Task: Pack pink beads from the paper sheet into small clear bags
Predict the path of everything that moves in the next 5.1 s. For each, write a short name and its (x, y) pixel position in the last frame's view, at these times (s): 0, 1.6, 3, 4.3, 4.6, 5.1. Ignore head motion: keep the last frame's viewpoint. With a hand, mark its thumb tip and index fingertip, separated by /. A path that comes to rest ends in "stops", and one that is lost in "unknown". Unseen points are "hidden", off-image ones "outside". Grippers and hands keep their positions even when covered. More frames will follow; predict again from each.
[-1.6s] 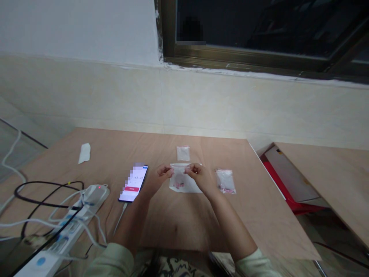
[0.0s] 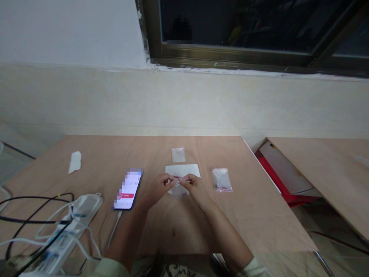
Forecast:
small clear zip bag: (179, 187) (221, 178) stops
small clear zip bag: hidden hidden (177, 155) (166, 185) (170, 191) (170, 190)
left hand: (175, 181)/(175, 183) (163, 188)/(163, 192) (163, 191)/(164, 195) (172, 196)/(168, 198) (168, 190)/(165, 195) (165, 195)/(174, 189)
right hand: (180, 179)/(181, 182) (226, 178)/(229, 177) (181, 161)/(180, 163) (171, 192)/(175, 198) (175, 191)/(177, 197) (178, 194)/(177, 198)

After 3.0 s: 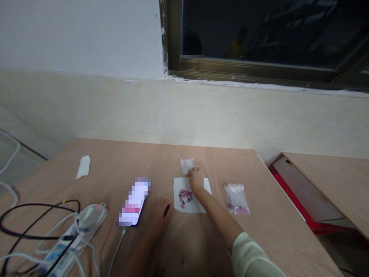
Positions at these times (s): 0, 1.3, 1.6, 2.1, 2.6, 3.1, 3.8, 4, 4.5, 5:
small clear zip bag: (187, 165) (178, 202) (181, 209) (181, 208) (174, 204) (174, 203) (173, 204) (173, 204) (176, 202) (173, 200)
left hand: (172, 205)/(172, 211) (183, 215)/(178, 217) (179, 208)/(176, 213) (175, 213)/(185, 206) (177, 214)/(176, 198) (177, 215)/(176, 199) (176, 214)/(176, 198) (176, 214)/(175, 197) (181, 208)/(178, 193) (175, 208)/(173, 193)
right hand: (191, 173)/(189, 175) (183, 210)/(187, 217) (187, 209)/(189, 216) (189, 213)/(189, 218) (193, 198)/(193, 196) (191, 198)/(190, 197) (190, 196)/(191, 195) (191, 197)/(192, 196) (181, 198)/(180, 197) (190, 198)/(190, 197)

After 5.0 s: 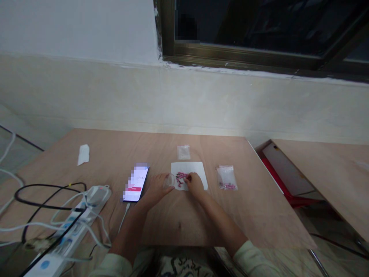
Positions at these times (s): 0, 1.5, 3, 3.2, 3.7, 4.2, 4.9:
left hand: (172, 187)/(170, 175) (175, 186)/(173, 174) (167, 180)/(169, 180) (167, 178)/(168, 178) (166, 180)/(166, 178) (165, 180)/(164, 179) (169, 181)/(169, 180)

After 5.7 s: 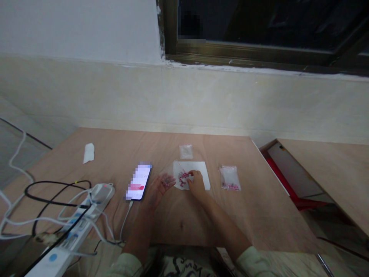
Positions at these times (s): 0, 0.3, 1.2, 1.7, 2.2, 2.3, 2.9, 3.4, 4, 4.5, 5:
small clear zip bag: (170, 177) (169, 176) (176, 178) stops
left hand: (164, 175)/(167, 175) (163, 174)/(167, 175) (170, 179)/(171, 177) (168, 178)/(170, 176) (167, 176)/(171, 174) (168, 177)/(171, 174) (172, 179)/(174, 175) (172, 178)/(174, 174) (170, 178)/(170, 174) (168, 178)/(169, 174) (172, 179)/(173, 176)
right hand: (189, 179)/(187, 174) (188, 176)/(187, 175) (187, 169)/(187, 169) (189, 175)/(189, 172) (191, 174)/(190, 174) (193, 171)/(192, 172) (186, 170)/(182, 173) (191, 166)/(188, 167) (186, 176)/(186, 176) (190, 175)/(189, 176) (186, 169)/(185, 170)

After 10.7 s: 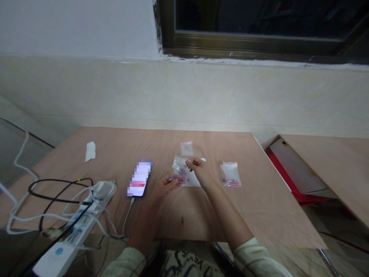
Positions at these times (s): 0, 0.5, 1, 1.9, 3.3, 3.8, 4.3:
small clear zip bag: (180, 170) (181, 171) (181, 172) (182, 174) (181, 175) stops
left hand: (179, 178)/(182, 179) (179, 179)/(182, 179) (177, 179)/(179, 180) (175, 177)/(175, 178) (173, 176)/(174, 174) (176, 179)/(178, 179) (180, 181)/(180, 180)
right hand: (187, 161)/(187, 165) (188, 162)/(189, 166) (189, 162)/(190, 160) (192, 174)/(190, 172) (190, 181)/(187, 178) (188, 182)/(187, 183) (186, 184)/(182, 182)

